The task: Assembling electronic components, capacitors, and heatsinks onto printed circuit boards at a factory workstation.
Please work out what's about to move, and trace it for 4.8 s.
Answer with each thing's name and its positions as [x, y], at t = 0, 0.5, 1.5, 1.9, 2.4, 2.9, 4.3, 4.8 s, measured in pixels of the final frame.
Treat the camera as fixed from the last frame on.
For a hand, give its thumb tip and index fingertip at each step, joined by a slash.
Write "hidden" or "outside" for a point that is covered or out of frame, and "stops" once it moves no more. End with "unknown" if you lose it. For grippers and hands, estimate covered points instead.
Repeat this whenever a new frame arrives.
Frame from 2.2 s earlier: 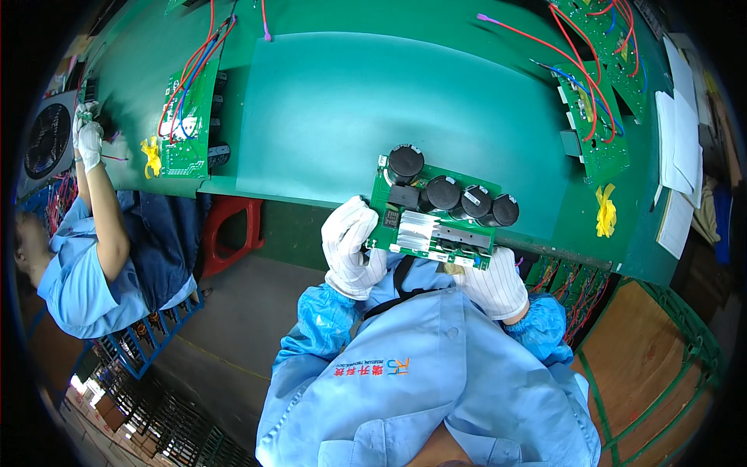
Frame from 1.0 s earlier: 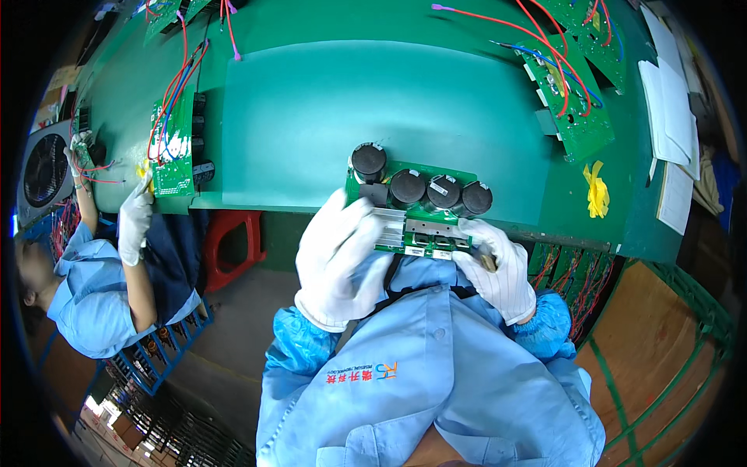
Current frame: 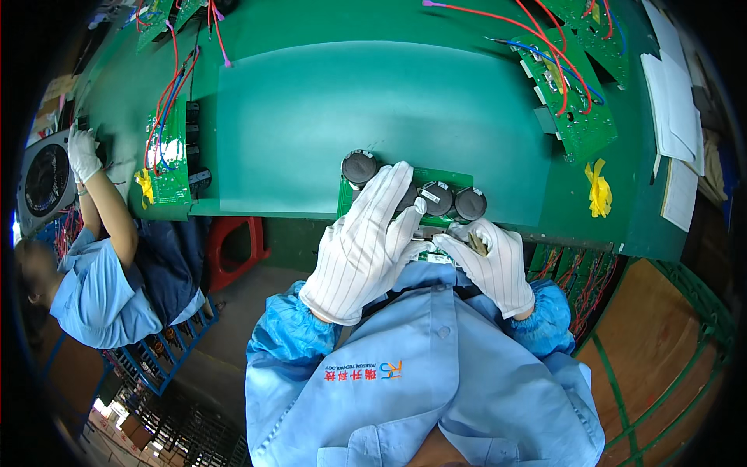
small tan brush: [476, 244] [483, 249] [496, 259] [495, 259] [498, 256] [503, 255] hidden hidden
left hand: [409, 245]/[415, 212] [400, 273]/[383, 193] [379, 229]/[350, 180] [377, 221]/[352, 180] [391, 236]/[348, 180] [397, 256]/[359, 190] [402, 252]/[374, 196] [399, 253]/[372, 195]
right hand: [438, 250]/[456, 233] [490, 225]/[472, 227] [468, 255]/[473, 241] [469, 254]/[475, 241] [472, 252]/[472, 239] [474, 244]/[479, 238] [472, 253]/[465, 249] [474, 254]/[458, 238]

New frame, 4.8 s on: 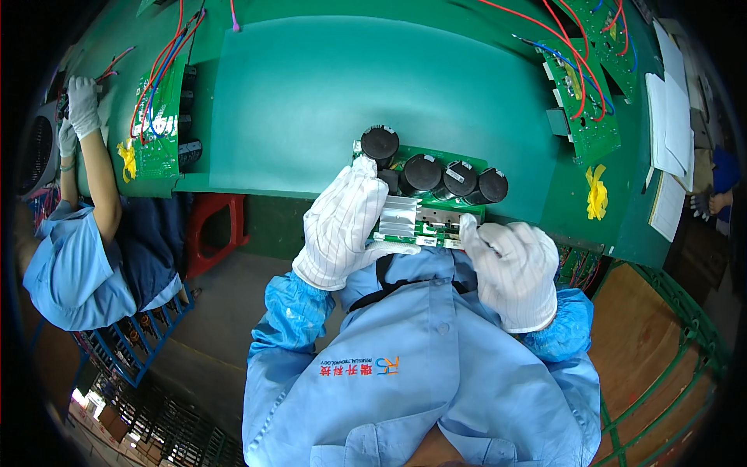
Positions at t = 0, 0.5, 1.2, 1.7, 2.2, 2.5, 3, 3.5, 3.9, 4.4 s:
green circuit board with capacitors, heatsink and wires: [421, 198] [420, 201] [415, 201] [417, 199] [425, 188] [437, 171] [429, 172] [423, 178] stops
small tan brush: hidden [524, 260] [492, 274] [483, 268] [508, 253] [549, 191] [532, 176] [526, 190] stops
left hand: [400, 242]/[381, 179] [391, 250]/[334, 172] [343, 218]/[337, 189] [345, 210]/[345, 181] [351, 197]/[359, 169] [356, 142]/[358, 133] [347, 136]/[350, 141] [314, 152]/[329, 139] [309, 152]/[324, 138] [332, 149]/[338, 144]
right hand: [480, 247]/[468, 229] [487, 244]/[510, 208] [482, 247]/[486, 223] [469, 251]/[483, 213] [479, 237]/[494, 204] [511, 172]/[518, 167] [511, 163]/[501, 172] [492, 186]/[501, 164] [488, 189]/[502, 162] [493, 185]/[501, 164]

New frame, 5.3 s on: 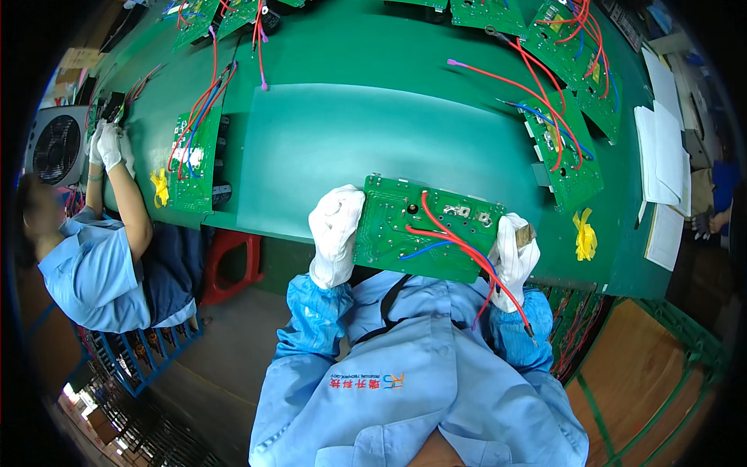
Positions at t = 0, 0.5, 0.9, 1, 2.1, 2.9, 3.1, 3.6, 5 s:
green circuit board with capacitors, heatsink and wires: [427, 229] [427, 228] [428, 226] [428, 226] [427, 223] [429, 219] [428, 219] [428, 222] [480, 242]
small tan brush: [524, 236] [526, 234] [528, 232] [528, 232] [523, 225] [524, 215] [540, 226] [577, 229] [557, 216]
left hand: [354, 206]/[358, 198] [358, 200]/[364, 203] [353, 194]/[362, 205] [354, 193]/[362, 203] [359, 193]/[364, 188] [355, 188]/[365, 182] [363, 199]/[364, 178] [375, 208]/[371, 181] [429, 234]/[448, 198]
right hand: [496, 225]/[500, 216] [499, 223]/[502, 215] [500, 223]/[501, 216] [500, 221]/[501, 216] [499, 223]/[499, 209] [500, 213]/[500, 220] [518, 219]/[509, 225] [557, 211]/[537, 215] [538, 208]/[535, 211]

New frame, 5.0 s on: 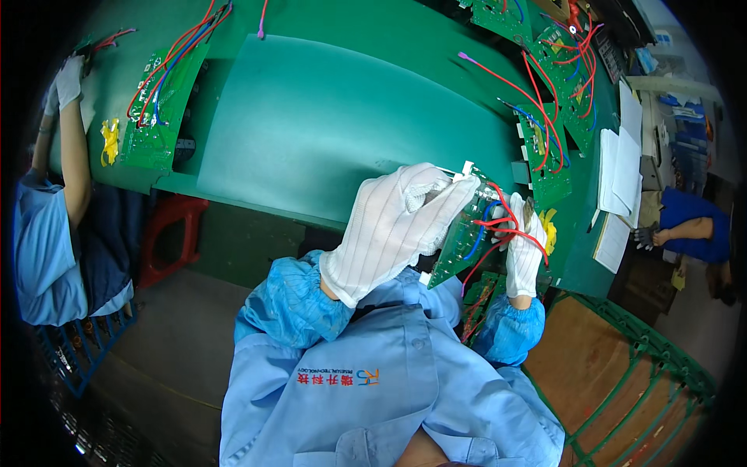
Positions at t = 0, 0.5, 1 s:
green circuit board with capacitors, heatsink and wires: [462, 228] [453, 220] [501, 237]
left hand: [427, 214]/[461, 179] [415, 212]/[454, 172] [489, 260]/[520, 229]
right hand: [511, 203]/[505, 206] [508, 197]/[499, 199] [522, 225]/[506, 203]

